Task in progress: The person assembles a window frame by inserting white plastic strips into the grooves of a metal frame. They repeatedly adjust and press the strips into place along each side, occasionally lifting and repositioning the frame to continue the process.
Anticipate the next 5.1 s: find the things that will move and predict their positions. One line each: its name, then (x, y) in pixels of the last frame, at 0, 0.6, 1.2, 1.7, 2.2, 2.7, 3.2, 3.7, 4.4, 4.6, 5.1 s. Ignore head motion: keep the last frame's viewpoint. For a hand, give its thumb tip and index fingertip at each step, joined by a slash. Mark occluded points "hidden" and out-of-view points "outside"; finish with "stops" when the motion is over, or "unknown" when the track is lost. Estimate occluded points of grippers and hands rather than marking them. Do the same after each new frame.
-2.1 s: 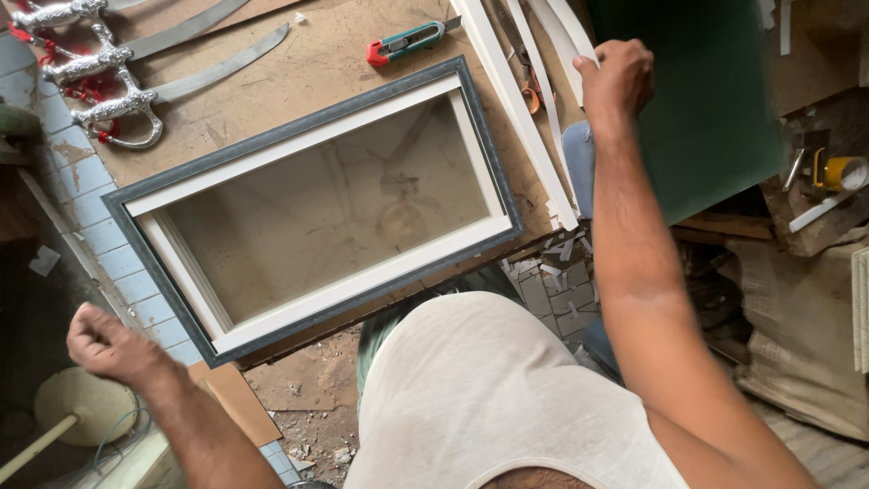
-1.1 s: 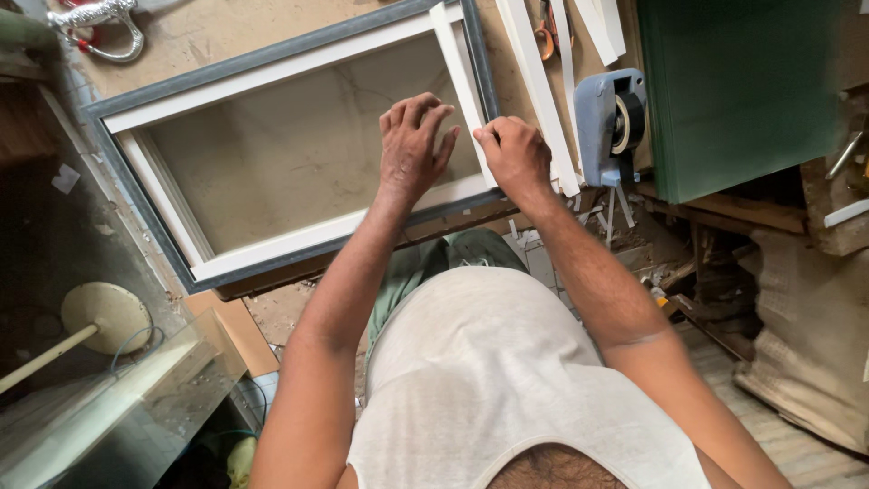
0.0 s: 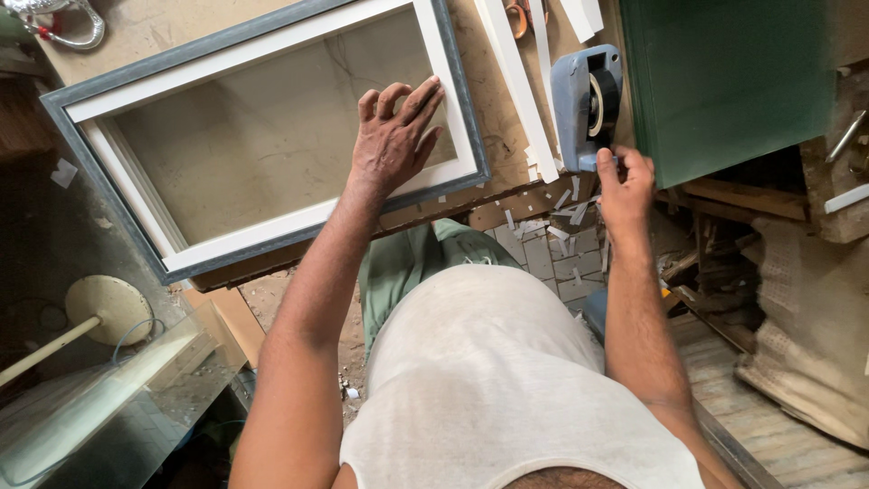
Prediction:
piece of black tape: hidden (604, 158) (515, 188) (466, 169) stops
piece of black tape: hidden hidden hidden hidden hidden hidden hidden (605, 152) (511, 138) (477, 93) (436, 12)
left hand: (434, 130)/(435, 89) (437, 131)/(437, 90) (441, 167)/(436, 90) (441, 169)/(436, 90) (442, 167)/(437, 88) (443, 169)/(438, 90) (442, 170)/(438, 91) (448, 155)/(440, 88) (503, 144)/(499, 119) (469, 101)/(466, 90) (420, 22)/(411, 3)
right hand: (600, 154)/(605, 153) (603, 163)/(599, 171) (520, 187)/(514, 184) (465, 164)/(484, 152) (459, 170)/(480, 157) (594, 148)/(615, 148) (614, 153)/(607, 160) (602, 161)/(608, 165) (499, 161)/(509, 138) (463, 132)/(477, 75) outside/(442, 1)

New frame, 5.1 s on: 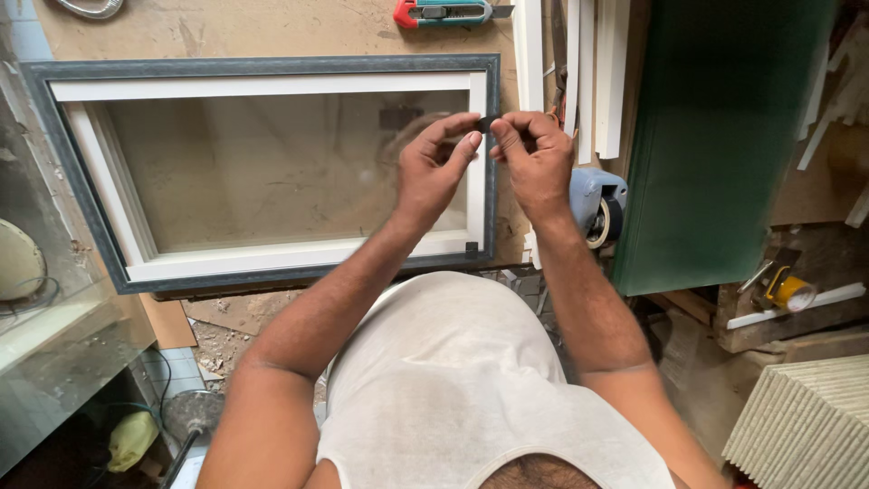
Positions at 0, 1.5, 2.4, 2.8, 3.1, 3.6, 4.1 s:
white plastic strip: (477, 166) (476, 165) (476, 164) (472, 183) stops
white plastic strip: hidden (604, 66) (621, 73) (619, 121) (541, 184) (462, 231) (339, 243)
piece of black tape: (486, 124) (471, 79) (466, 72) stops
left hand: (476, 139)/(470, 116) (474, 121)/(465, 75) (477, 117)/(467, 40) (510, 131)/(493, 65) (533, 217)/(542, 196) (452, 231)/(464, 236) (344, 247)/(355, 242)
right hand: (498, 122)/(498, 124) (526, 64)/(568, 28) (619, 100)/(628, 109) (603, 140)/(637, 114) (567, 249)/(587, 227) (590, 260)/(586, 261) (586, 270)/(581, 275)

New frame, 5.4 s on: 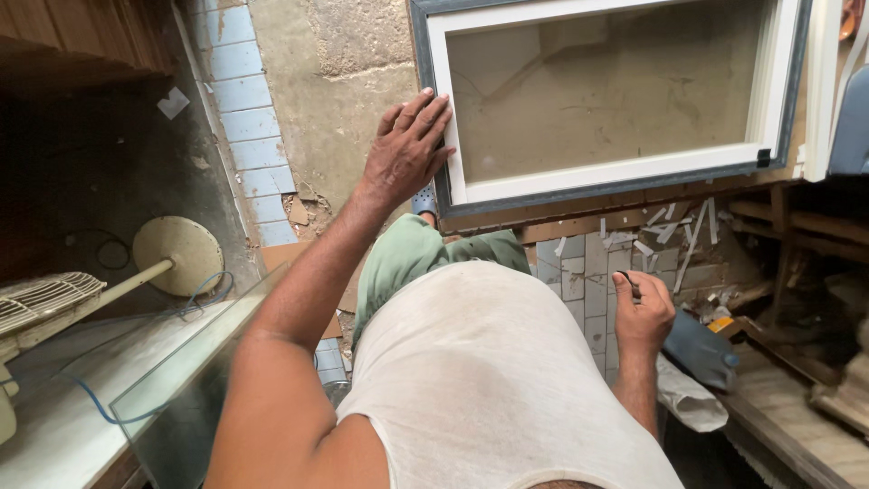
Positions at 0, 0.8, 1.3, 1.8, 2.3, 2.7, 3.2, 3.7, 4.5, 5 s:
piece of black tape: (630, 283) (488, 212) (494, 189) (471, 202) stops
left hand: (453, 151)/(448, 109) (453, 193)/(442, 114) (455, 189)/(442, 111) (457, 189)/(444, 111) (457, 191)/(444, 112) (457, 189)/(445, 110) (455, 188)/(440, 108) (479, 203)/(432, 164) (453, 211)/(443, 194) (457, 213)/(447, 196)
right hand: (616, 275)/(627, 276) (485, 214)/(485, 210) (494, 190)/(493, 189) (473, 198)/(487, 182) (465, 198)/(483, 191) (458, 197)/(477, 194) (496, 216)/(526, 199) outside outside outside

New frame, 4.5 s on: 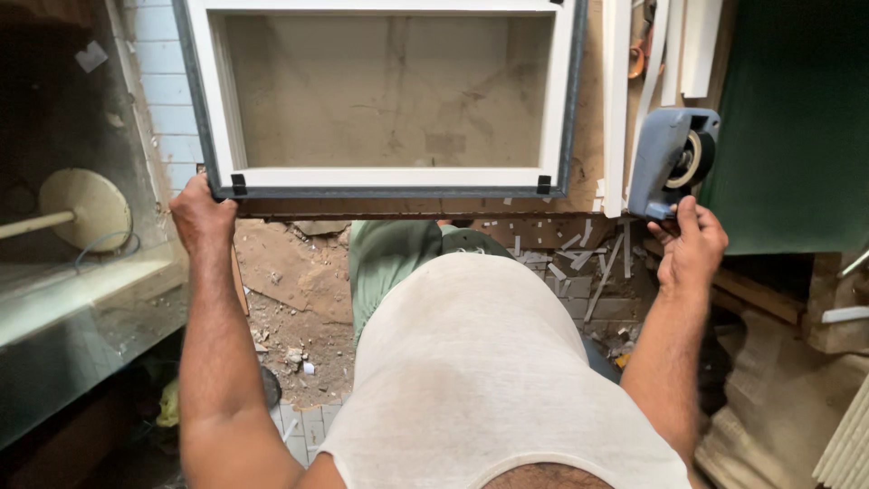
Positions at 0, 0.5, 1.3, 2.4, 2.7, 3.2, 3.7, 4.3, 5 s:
white plastic strip: (213, 92) (213, 92) (213, 92) (211, 23) (229, 21) (231, 16) (227, 11) (217, 14) (203, 93)
piece of black tape: hidden (676, 207) (382, 161) outside outside outside outside stops
left hand: (231, 194)/(218, 175) (233, 197)/(219, 178) (325, 164)/(310, 126) (232, 45)/(196, 11) (265, 40)/outside (271, 45)/outside (267, 37)/outside (267, 48)/outside (228, 150)/(189, 116)
right hand: (689, 200)/(678, 206) (670, 209)/(667, 219) (370, 178)/(378, 154) outside outside unknown

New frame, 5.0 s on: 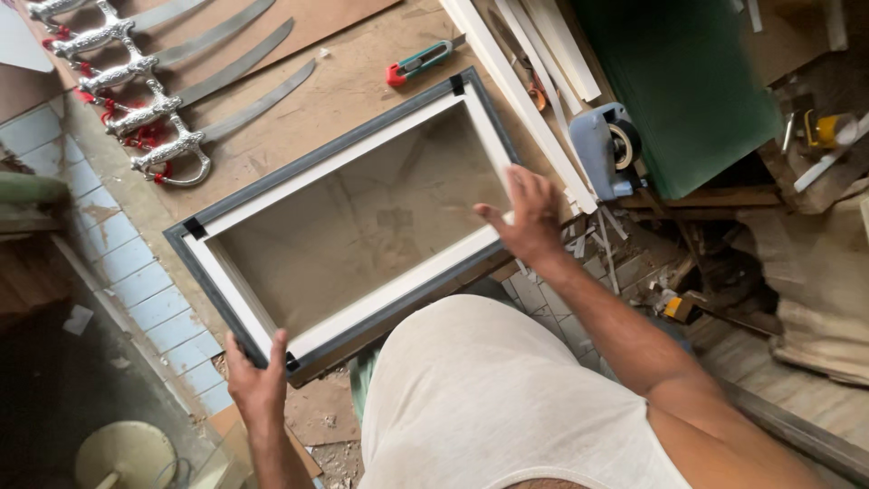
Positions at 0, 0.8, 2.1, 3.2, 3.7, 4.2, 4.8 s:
left hand: (283, 335)/(238, 327) (288, 370)/(265, 359) (292, 376)/(266, 366) (531, 291)/(507, 280) (583, 268)/(569, 252) (367, 294)/(317, 272) (256, 352)/(228, 357)
right hand: (476, 214)/(501, 170) (537, 227)/(543, 210) (550, 225)/(546, 208) unknown

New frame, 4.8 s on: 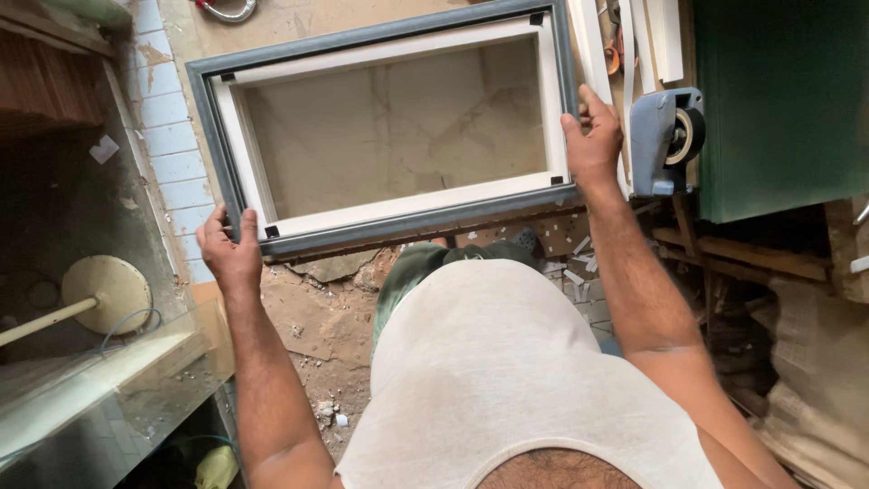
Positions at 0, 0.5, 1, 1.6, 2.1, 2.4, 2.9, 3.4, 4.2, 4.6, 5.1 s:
clear glass pane: hidden hidden hidden (803, 127) (803, 122) (841, 115) (866, 132) (477, 167) (398, 138) (398, 128) (396, 126)
left hand: (248, 213)/(221, 207) (260, 255)/(252, 241) (263, 258)/(245, 244) (305, 293)/(279, 282) (427, 325)/(402, 311) (452, 312)/(435, 306) (477, 230)/(472, 222) (280, 202)/(269, 165) (252, 221)/(231, 186) (246, 211)/(223, 173) (246, 212)/(195, 180)
right hand: (562, 120)/(580, 91) (548, 205)/(572, 178) (565, 201)/(581, 189) (725, 196)/(744, 204) (795, 212)/(779, 216) outside outside (714, 163)/(715, 135) (563, 147)/(565, 116) stops

